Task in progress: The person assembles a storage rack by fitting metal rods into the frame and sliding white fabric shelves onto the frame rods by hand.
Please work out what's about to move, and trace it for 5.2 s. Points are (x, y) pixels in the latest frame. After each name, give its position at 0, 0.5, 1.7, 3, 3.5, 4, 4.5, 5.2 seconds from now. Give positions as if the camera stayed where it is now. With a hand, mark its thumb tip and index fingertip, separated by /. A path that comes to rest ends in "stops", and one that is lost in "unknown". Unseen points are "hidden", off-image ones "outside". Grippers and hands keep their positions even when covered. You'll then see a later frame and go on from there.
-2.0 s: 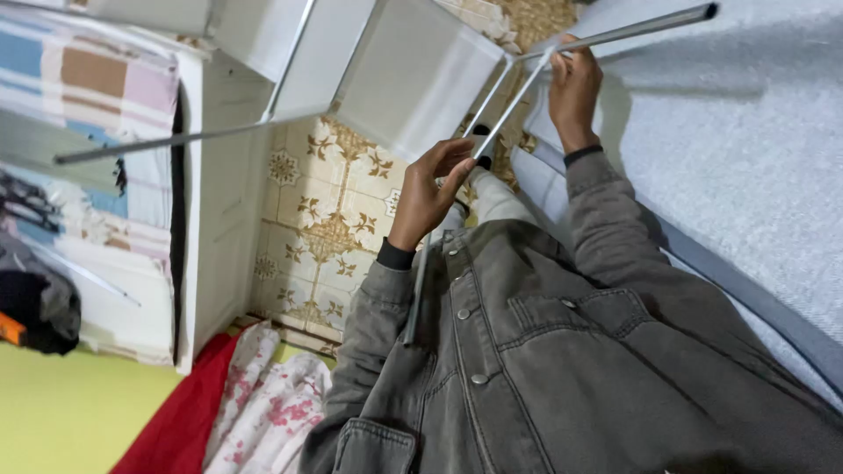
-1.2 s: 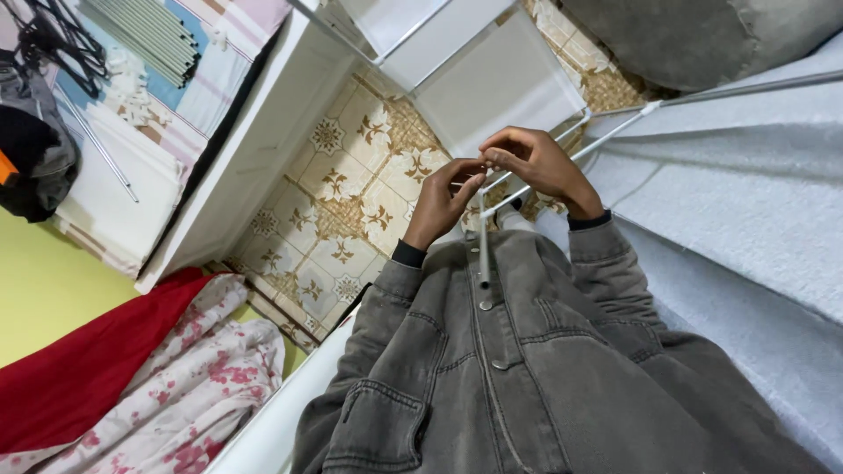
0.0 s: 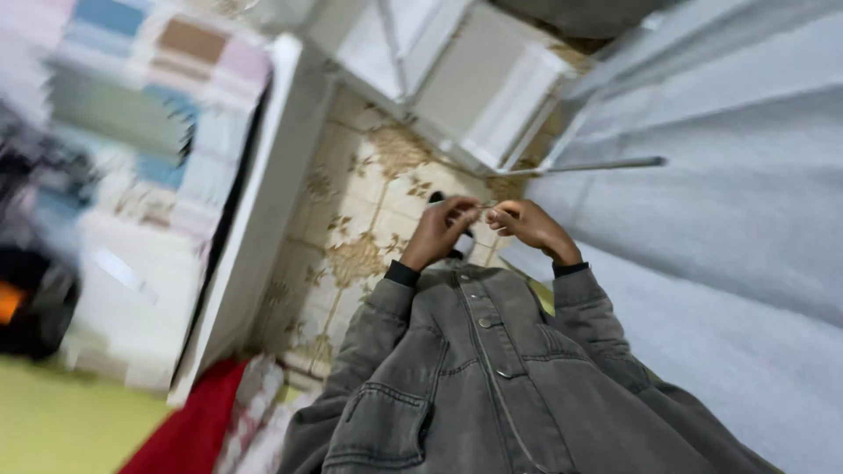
silver metal rod: (44, 174) (44, 174) (94, 152) (243, 159) (249, 172) (239, 123) (394, 89) (602, 81)
left hand: (475, 213)/(476, 202) (361, 200)/(370, 195) (159, 189)/(155, 194) (294, 223)/(295, 216) (297, 193)/(297, 181) (305, 166)/(312, 164) (397, 149)/(398, 141) (429, 43)/(435, 39)
right hand: (495, 212)/(493, 217) (408, 205)/(405, 199) (238, 175)/(250, 182) (233, 176)/(245, 172) (237, 181)/(245, 184) (322, 157)/(334, 145) (393, 156)/(402, 137) (488, 81)/(486, 87)

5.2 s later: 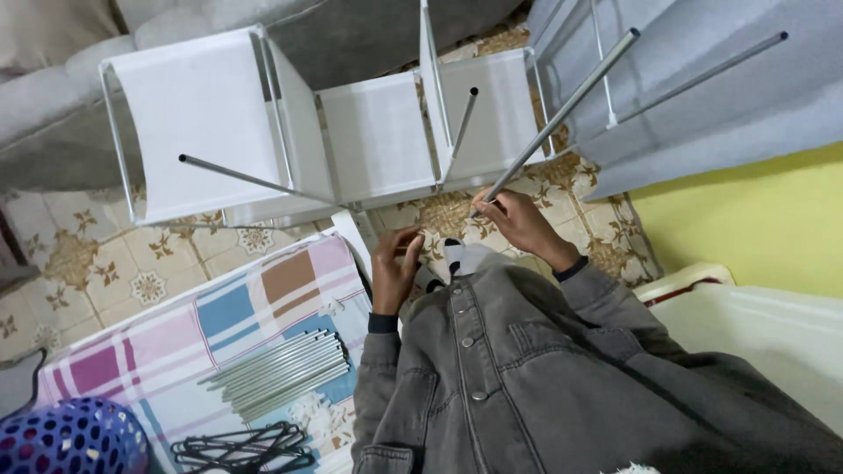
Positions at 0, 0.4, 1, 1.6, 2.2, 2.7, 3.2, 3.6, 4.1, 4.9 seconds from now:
metal rack with white fabric shelves: (378, 136) (378, 136) (378, 136) (378, 136) (378, 136) (378, 136) (378, 136) (378, 136) (378, 136) (371, 168)
silver metal rod: (556, 122) (589, 68) outside outside outside outside outside outside stops
left hand: (422, 239)/(420, 228) (395, 237)/(393, 229) (447, 133)/(444, 126) (492, 69)/(493, 66) (499, 65)/(497, 57) (500, 66)/(498, 59) (494, 87)/(490, 83) (433, 188)/(431, 186) (303, 284)/(306, 274) (278, 245)/(279, 241)
right hand: (480, 204)/(478, 201) (511, 149)/(511, 148) (488, 45)/(489, 43) outside outside outside (475, 19)/(473, 17) (464, 135)/(464, 125) (466, 182)/(468, 171) (452, 201)/(453, 179)

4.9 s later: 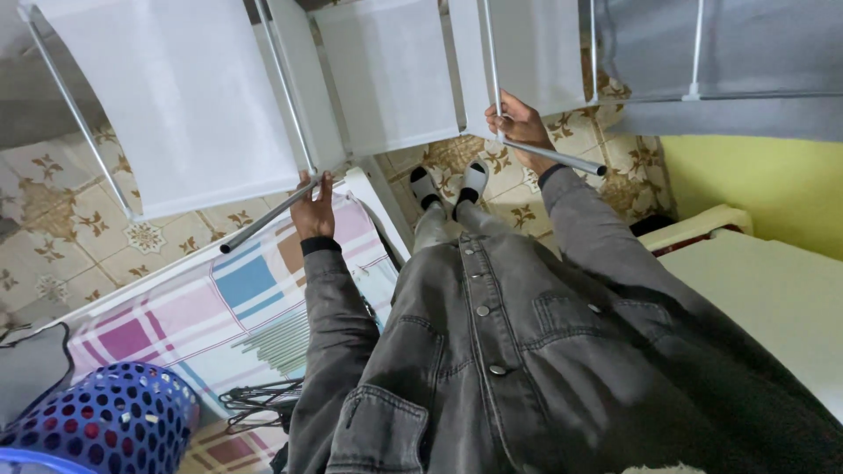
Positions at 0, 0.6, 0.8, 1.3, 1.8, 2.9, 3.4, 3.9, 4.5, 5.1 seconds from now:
metal rack with white fabric shelves: (389, 76) (408, 86) (422, 93) (474, 88) (488, 75) (439, 128) stops
left hand: (304, 178)/(303, 172) (300, 173)/(306, 174) (322, 164)/(323, 168) (361, 160)/(370, 154) (377, 154)/(379, 147) (356, 211)/(362, 204) (369, 333)/(368, 324) (433, 332)/(431, 325) (368, 291)/(369, 286) (336, 305)/(336, 304)
right hand: (494, 118)/(492, 89) (508, 148)/(510, 117) (522, 156)/(526, 125) (571, 160)/(574, 136) (580, 155)/(578, 129) (444, 199)/(437, 202) (402, 246)/(402, 250) (413, 279)/(413, 278) (425, 243)/(423, 240) (418, 285)/(423, 279)

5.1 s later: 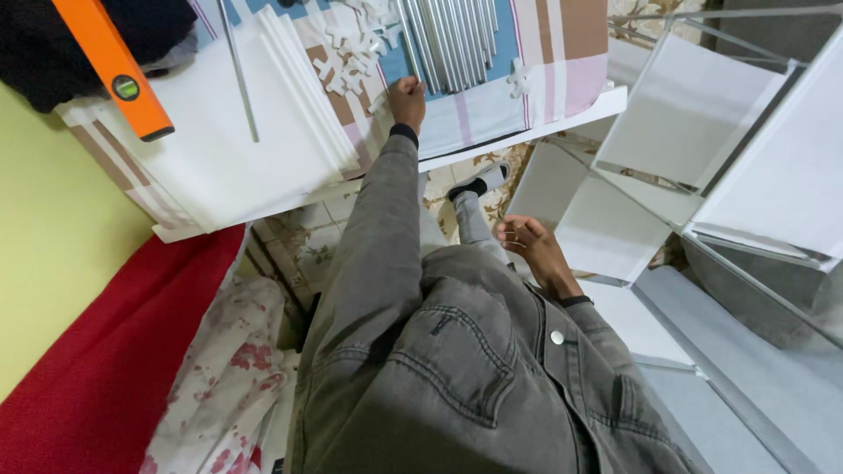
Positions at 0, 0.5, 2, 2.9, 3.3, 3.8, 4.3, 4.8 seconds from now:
silver metal rod: (407, 39) (435, 51) (793, 358) (836, 339) (840, 355) outside outside outside
left hand: (427, 69)/(421, 65) (439, 141)/(439, 133) (718, 236)/(713, 232) outside/(835, 227) outside outside outside outside
right hand: (519, 220)/(507, 219) (508, 190)/(497, 188) (780, 297)/(764, 286) (829, 268)/(826, 278) (842, 301)/(825, 295) outside/(836, 293) outside/(836, 289) outside

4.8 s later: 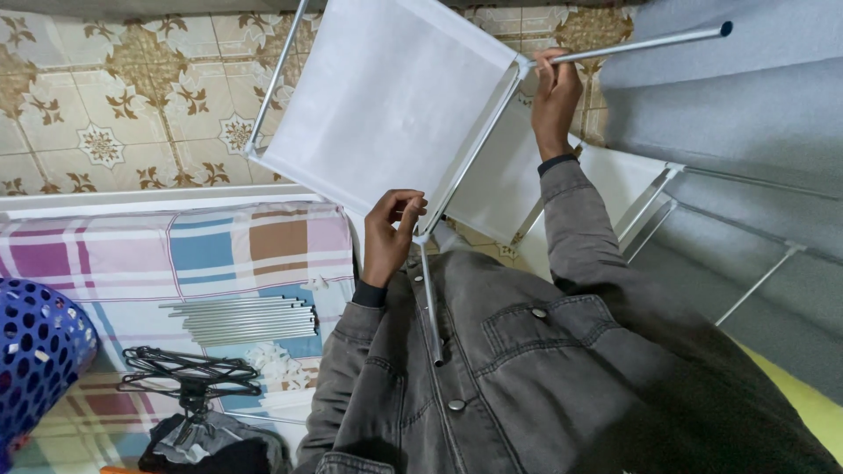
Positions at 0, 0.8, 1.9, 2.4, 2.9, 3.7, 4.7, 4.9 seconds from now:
metal rack with white fabric shelves: (501, 178) (501, 178) (501, 178) (501, 178) (501, 178) (501, 178) (521, 164) (520, 166)
silver metal rod: (632, 46) (608, 54) outside stops
left hand: (417, 201)/(420, 196) (418, 206)/(420, 202) (379, 253)/(367, 230) (365, 237)/(353, 218) (404, 232)/(411, 220) (406, 216)/(414, 214) (400, 194)/(402, 188) (397, 191)/(401, 187)
right hand: (545, 58)/(540, 59) (538, 68)/(533, 70) (467, 165)/(469, 159) (492, 250)/(495, 243) (538, 318)/(539, 312) (615, 281)/(610, 264) (578, 269)/(590, 252) (578, 279)/(590, 263)

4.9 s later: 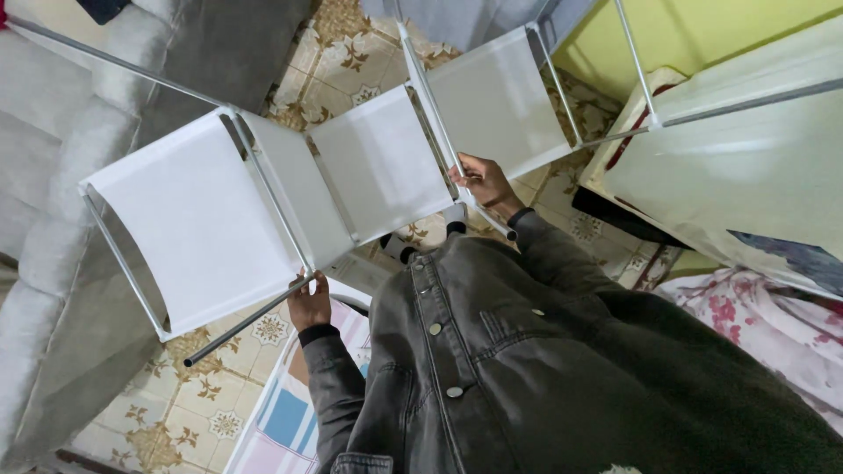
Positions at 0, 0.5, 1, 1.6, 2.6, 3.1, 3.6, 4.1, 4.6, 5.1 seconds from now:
metal rack with white fabric shelves: (379, 163) (390, 175) (415, 171) (422, 164) (364, 215) stops
left hand: (295, 276)/(301, 270) (311, 272)/(316, 268) (362, 263)/(352, 258) (352, 258)/(354, 253) (370, 283)/(378, 278) (377, 370)/(379, 362) (449, 470)/(447, 462) outside outside outside
right hand: (458, 178)/(450, 160) (479, 184)/(472, 172) (506, 186)/(500, 176) (513, 185)/(513, 169) (465, 236)/(454, 236) (441, 280)/(438, 285) (387, 367)/(389, 370) (414, 438)/(417, 432) (436, 468)/(440, 453) outside/(431, 466)

